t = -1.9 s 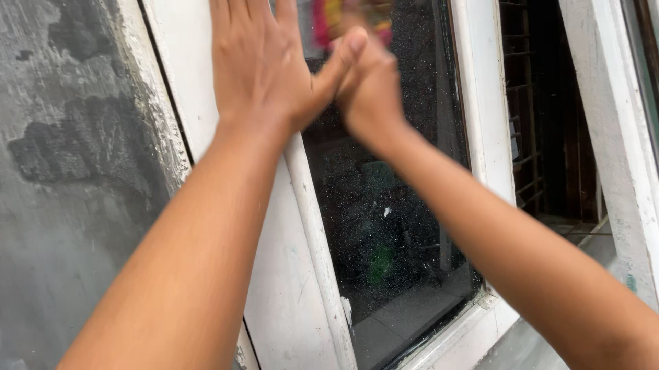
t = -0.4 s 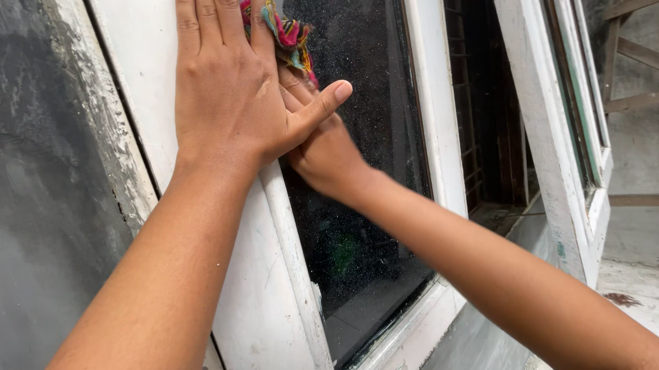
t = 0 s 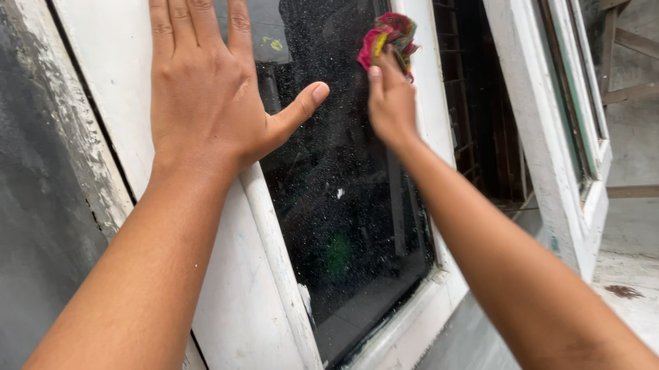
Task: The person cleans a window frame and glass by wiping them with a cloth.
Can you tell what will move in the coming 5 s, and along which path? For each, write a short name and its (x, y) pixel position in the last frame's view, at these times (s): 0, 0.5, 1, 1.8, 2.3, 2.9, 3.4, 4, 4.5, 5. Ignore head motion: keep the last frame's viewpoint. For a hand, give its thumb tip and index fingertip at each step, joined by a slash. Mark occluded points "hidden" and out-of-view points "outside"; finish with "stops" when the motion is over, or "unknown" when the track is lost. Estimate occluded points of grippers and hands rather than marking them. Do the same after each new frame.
pink patterned cloth: (388, 43) (358, 77) (283, 143) (333, 186) (307, 271) (376, 300) (421, 284) (396, 330) (403, 350) (449, 343)
left hand: (323, 77)/outside (330, 200)/(244, 116) (361, 219)/(252, 123) (347, 279)/(253, 205) (357, 334)/(258, 253) outside/(290, 348) outside outside outside outside
right hand: (370, 64)/(366, 52) (353, 114)/(352, 91) (283, 202)/(275, 166) (343, 222)/(336, 204) (295, 328)/(288, 302) (370, 332)/(363, 317) (415, 312)/(408, 306) (384, 360)/(388, 322) outside outside

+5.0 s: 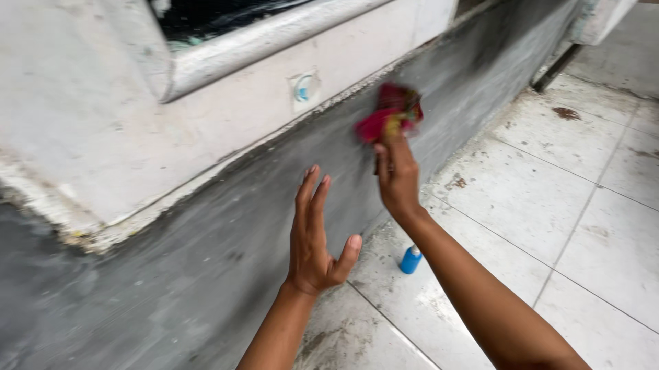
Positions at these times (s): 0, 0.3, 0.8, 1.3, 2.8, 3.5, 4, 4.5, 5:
pink patterned cloth: (390, 113) (424, 186) (445, 233) (424, 254) outside outside outside outside outside
small blue spray bottle: (411, 260) (411, 260) (411, 260) (415, 254) hidden hidden outside outside outside
left hand: (356, 234)/(326, 178) (396, 216)/(371, 174) (413, 232)/(387, 211) (412, 276)/(398, 248) outside outside outside outside outside
right hand: (378, 152)/(377, 145) (438, 175)/(426, 185) (452, 222)/(460, 218) (421, 248)/(419, 243) outside outside outside outside outside

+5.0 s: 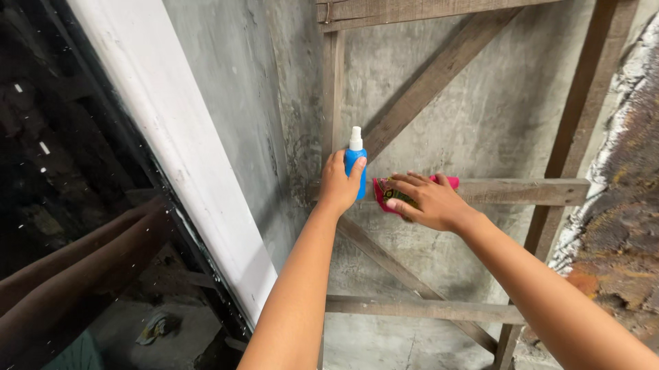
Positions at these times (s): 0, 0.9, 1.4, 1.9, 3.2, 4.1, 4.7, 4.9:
pink patterned cloth: (404, 192) (449, 202) stops
small blue spray bottle: (355, 165) (377, 134) outside stops
left hand: (363, 158)/(351, 153) (350, 167)/(342, 163) (345, 164)/(333, 163) (288, 230)/(304, 226) unknown
right hand: (393, 201)/(390, 179) (351, 172)/(360, 154) (359, 171)/(371, 150) (385, 192)/(385, 177) outside outside outside outside

